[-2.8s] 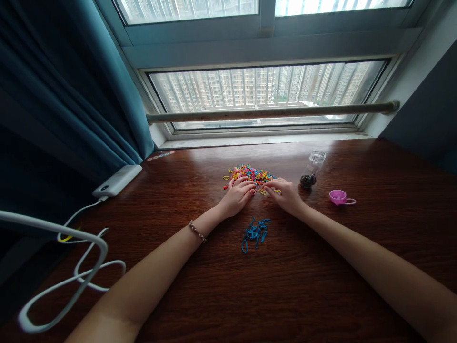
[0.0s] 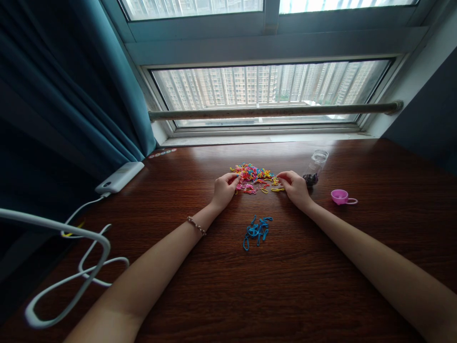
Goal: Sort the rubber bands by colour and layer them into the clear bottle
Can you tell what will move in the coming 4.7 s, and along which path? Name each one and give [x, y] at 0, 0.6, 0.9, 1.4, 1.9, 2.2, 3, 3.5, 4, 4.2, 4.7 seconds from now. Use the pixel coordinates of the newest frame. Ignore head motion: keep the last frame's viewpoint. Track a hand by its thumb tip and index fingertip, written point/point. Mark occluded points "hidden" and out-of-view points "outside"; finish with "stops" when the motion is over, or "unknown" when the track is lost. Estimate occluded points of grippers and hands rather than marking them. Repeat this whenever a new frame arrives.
left hand: [240, 177]/[242, 177] [241, 178]/[242, 177] [246, 182]/[244, 179] [255, 193]/[257, 194] [256, 193]/[260, 182] [255, 191]/[257, 178] [243, 186]/[250, 185] [250, 190]/[248, 191] [245, 184]/[244, 185] [243, 183]/[244, 182] [242, 182]/[244, 182]
right hand: [281, 178]/[277, 177] [282, 176]/[275, 175] [270, 186]/[266, 186] [262, 196]/[262, 203] [279, 180]/[274, 175] [278, 182]/[270, 179] [279, 182]/[270, 181] [279, 182]/[271, 182] [282, 178]/[276, 177] [280, 180]/[275, 178] [277, 182]/[270, 184]

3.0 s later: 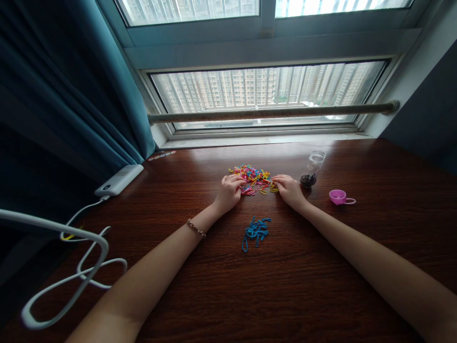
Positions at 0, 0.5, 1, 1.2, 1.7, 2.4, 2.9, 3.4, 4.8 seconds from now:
blue rubber band: hidden hidden hidden hidden hidden [274, 184] [276, 181] [253, 219] hidden
blue rubber band: hidden hidden hidden hidden hidden [242, 184] [263, 218] hidden hidden
left hand: [241, 187]/[249, 186] [248, 191]/[247, 192] [243, 186]/[243, 186] [241, 184]/[242, 183] [240, 183]/[243, 183] [244, 185]/[243, 185] [264, 216]/[266, 218] [245, 181]/[249, 174] [243, 181]/[246, 178]
right hand: [277, 183]/[269, 182] [277, 182]/[269, 182] [280, 179]/[274, 178] [278, 180]/[273, 179] [275, 183]/[268, 184] [276, 182]/[271, 181] [279, 177]/[277, 180] [257, 214]/[254, 211] [277, 180]/[273, 181]

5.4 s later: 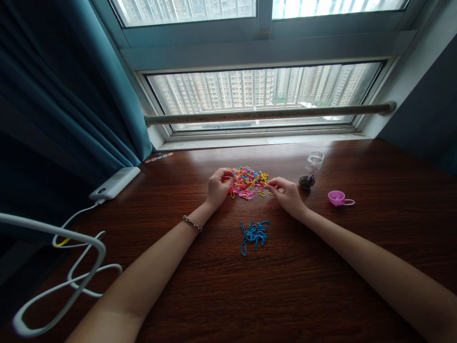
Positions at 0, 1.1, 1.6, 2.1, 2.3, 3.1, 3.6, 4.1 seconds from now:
blue rubber band: [266, 185] [267, 266] stops
left hand: [235, 177]/[234, 175] [241, 185]/[246, 179] [236, 182]/[240, 175] [238, 184]/[246, 176] [238, 184]/[243, 177] [234, 182]/[237, 179] [231, 179]/[233, 178] [234, 179]/[231, 181]

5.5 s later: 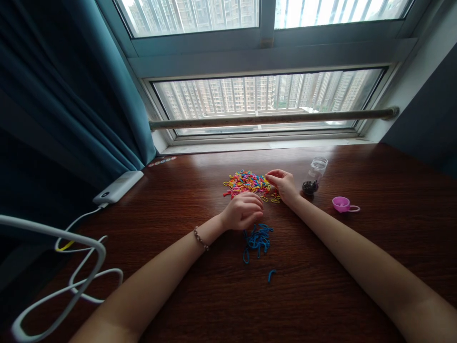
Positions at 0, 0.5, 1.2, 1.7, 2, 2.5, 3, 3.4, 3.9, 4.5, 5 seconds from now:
blue rubber band: hidden [264, 184] [265, 179] [261, 226] hidden hidden hidden hidden hidden hidden hidden
left hand: [262, 215]/[263, 217] [235, 187]/[234, 187] [238, 187]/[240, 184] [235, 186]/[238, 184] [235, 186]/[237, 185] [234, 183]/[236, 182] [234, 183]/[235, 181] [235, 183]/[235, 183] [234, 182]/[235, 180] [260, 214]/[263, 215] [243, 189]/[247, 180]
right hand: [267, 176]/[268, 176] [268, 183]/[265, 181] [265, 178]/[263, 177] [266, 225]/[252, 223] [265, 178]/[261, 177] [262, 188]/[256, 184] [263, 184]/[260, 183] [266, 181]/[262, 179] [261, 180]/[261, 182] [260, 185]/[253, 183] [260, 186]/[254, 184]

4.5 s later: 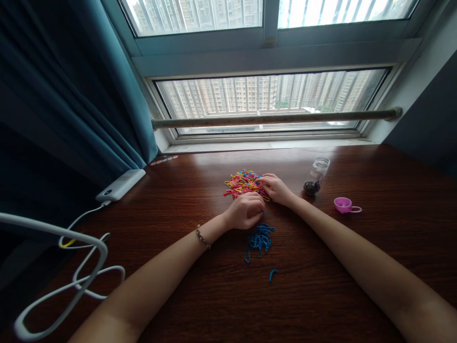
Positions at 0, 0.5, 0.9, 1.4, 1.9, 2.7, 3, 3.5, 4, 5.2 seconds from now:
left hand: [262, 214]/[265, 214] [245, 189]/[249, 180] [238, 182]/[240, 176] [239, 185]/[244, 184] [238, 185]/[242, 183] [233, 182]/[234, 180] [234, 181]/[235, 178] [242, 186]/[243, 184] [240, 183]/[242, 185] [233, 179]/[234, 178]
right hand: [262, 185]/[255, 182] [262, 185]/[256, 184] [268, 181]/[263, 179] [267, 180]/[266, 179] [269, 177]/[266, 177] [268, 177]/[269, 172] [267, 178]/[270, 177] [273, 171]/[268, 178] [273, 171]/[268, 178] [267, 176]/[268, 179]

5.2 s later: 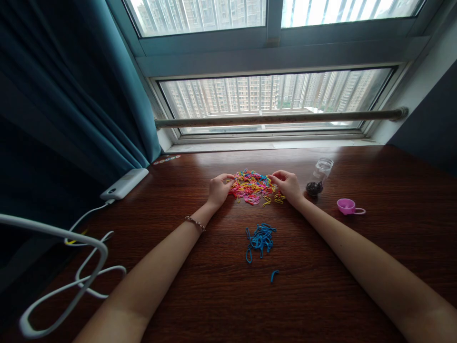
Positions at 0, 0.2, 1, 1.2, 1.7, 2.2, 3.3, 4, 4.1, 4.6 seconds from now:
left hand: [235, 179]/[236, 178] [236, 179]/[235, 179] [262, 200]/[264, 197] [279, 232]/[279, 231] [244, 189]/[251, 186] [244, 186]/[250, 185] [240, 182]/[243, 179] [278, 235]/[267, 237] [265, 205]/[263, 210] [241, 178]/[245, 172]
right hand: [269, 176]/[270, 179] [269, 177]/[271, 180] [272, 178]/[267, 177] [270, 183]/[264, 182] [271, 182]/[268, 183] [272, 179]/[270, 179] [263, 219]/[258, 219] [265, 186]/[259, 178] [265, 185]/[259, 179] [271, 176]/[268, 179]

